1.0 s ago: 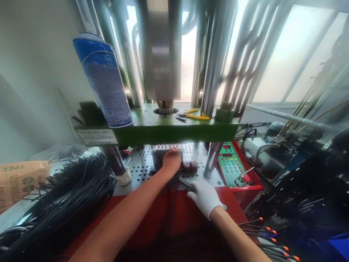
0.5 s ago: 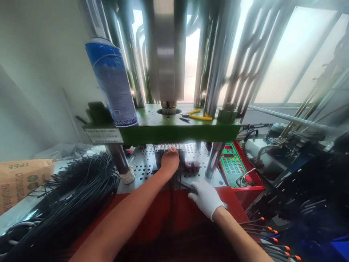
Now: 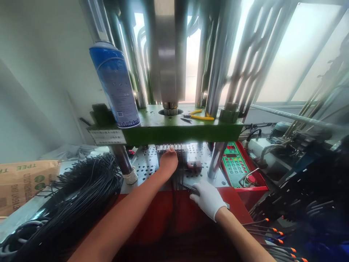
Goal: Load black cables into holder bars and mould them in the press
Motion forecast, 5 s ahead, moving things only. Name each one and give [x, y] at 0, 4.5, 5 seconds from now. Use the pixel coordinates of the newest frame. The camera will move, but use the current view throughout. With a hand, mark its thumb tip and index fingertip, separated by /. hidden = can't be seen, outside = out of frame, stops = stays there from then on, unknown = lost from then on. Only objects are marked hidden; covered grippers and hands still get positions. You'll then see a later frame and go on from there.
metal holder bar with pins: [194, 190] [206, 196] [206, 196]

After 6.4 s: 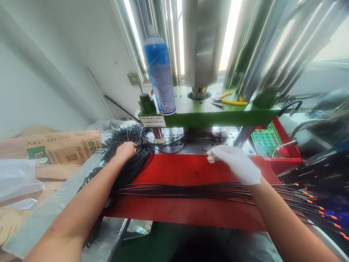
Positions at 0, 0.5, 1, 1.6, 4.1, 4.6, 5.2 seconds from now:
bunch of black cables with orange tips: [207, 191] [207, 191] [214, 177] [215, 172] [321, 196] [302, 198] [270, 201]
bunch of black cables: [166, 146] [179, 147] stops
right hand: [211, 151]/[209, 157] [250, 195]/[244, 198] [252, 200]/[246, 201] [228, 206]/[224, 206] [278, 177]/[255, 175] [261, 186]/[240, 180] [263, 175]/[248, 164]

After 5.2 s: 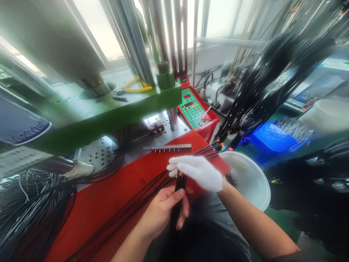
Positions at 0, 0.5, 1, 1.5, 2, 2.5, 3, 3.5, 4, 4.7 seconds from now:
metal holder bar with pins: [168, 148] [168, 148] [163, 151] [164, 155] [168, 150] [166, 153] [167, 152] [171, 151] [164, 152] [163, 154]
bunch of black cables with orange tips: [178, 198] [165, 200] [147, 198] [150, 198] [163, 198] [165, 199] [170, 195] [173, 195] [160, 201] [162, 201]
left hand: [184, 190]/[191, 198] [172, 182]/[177, 193] [149, 178]/[157, 176] [157, 181]/[161, 184] [172, 184]/[171, 198] [176, 187]/[171, 202] [180, 187]/[181, 192] [179, 190]/[181, 186] [170, 193]/[170, 204] [174, 193]/[171, 207]
right hand: [183, 162]/[173, 155] [162, 183]/[154, 173] [168, 156]/[174, 151] [173, 165]/[177, 161] [176, 159]/[168, 155] [174, 162]/[167, 155] [178, 164]/[172, 154] [182, 162]/[177, 149] [176, 164]/[169, 153] [174, 166]/[167, 155]

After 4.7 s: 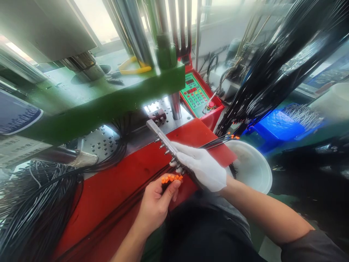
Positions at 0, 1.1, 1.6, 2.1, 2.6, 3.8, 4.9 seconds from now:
metal holder bar with pins: [166, 143] [162, 145] [165, 148] [159, 152] [167, 146] [171, 153] [163, 159]
bunch of black cables with orange tips: [166, 189] [169, 189] [163, 192] [170, 187] [159, 192] [161, 198] [165, 197]
left hand: [178, 182]/[176, 195] [179, 181]/[179, 190] [173, 183]/[176, 184] [178, 181]/[180, 187] [159, 171]/[168, 172] [161, 171]/[165, 170] [167, 181]/[165, 194]
right hand: [178, 155]/[170, 144] [177, 160]/[170, 146] [177, 160]/[169, 148] [176, 165]/[168, 150] [181, 159]/[172, 145] [177, 172]/[169, 160] [173, 181]/[163, 168]

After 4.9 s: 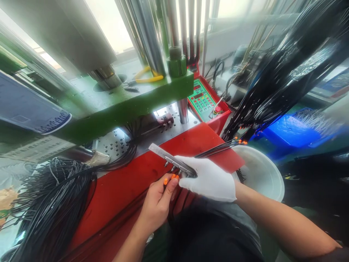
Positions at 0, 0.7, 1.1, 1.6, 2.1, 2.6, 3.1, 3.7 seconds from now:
metal holder bar with pins: [173, 160] [177, 159] [175, 161] [177, 163] [182, 159] [176, 161] [175, 164] [177, 160]
left hand: [176, 181]/[174, 194] [170, 179]/[174, 174] [175, 182]/[177, 177] [178, 179]/[181, 177] [165, 178]/[171, 180] [168, 180]/[172, 177] [170, 180]/[170, 192] [175, 179]/[174, 189]
right hand: [182, 181]/[172, 168] [182, 180]/[174, 165] [181, 184]/[173, 159] [183, 182]/[176, 159] [186, 180]/[179, 157] [182, 183]/[175, 159] stops

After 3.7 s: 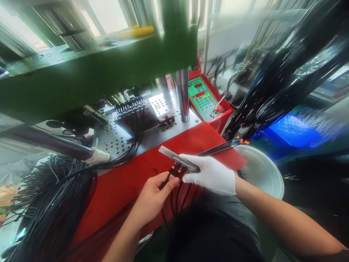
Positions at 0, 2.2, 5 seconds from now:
metal holder bar with pins: [179, 159] [180, 148] [180, 148]
metal holder bar with pins: [129, 106] [126, 108] [250, 207]
bunch of black cables with orange tips: [178, 195] hidden [178, 174]
bunch of black cables: [130, 152] [144, 146] [231, 186]
left hand: [177, 178]/[175, 188] [153, 141]/[166, 139] [242, 232]/[237, 189]
right hand: [184, 180]/[175, 159] [164, 94]/[164, 104] [264, 153]/[259, 169]

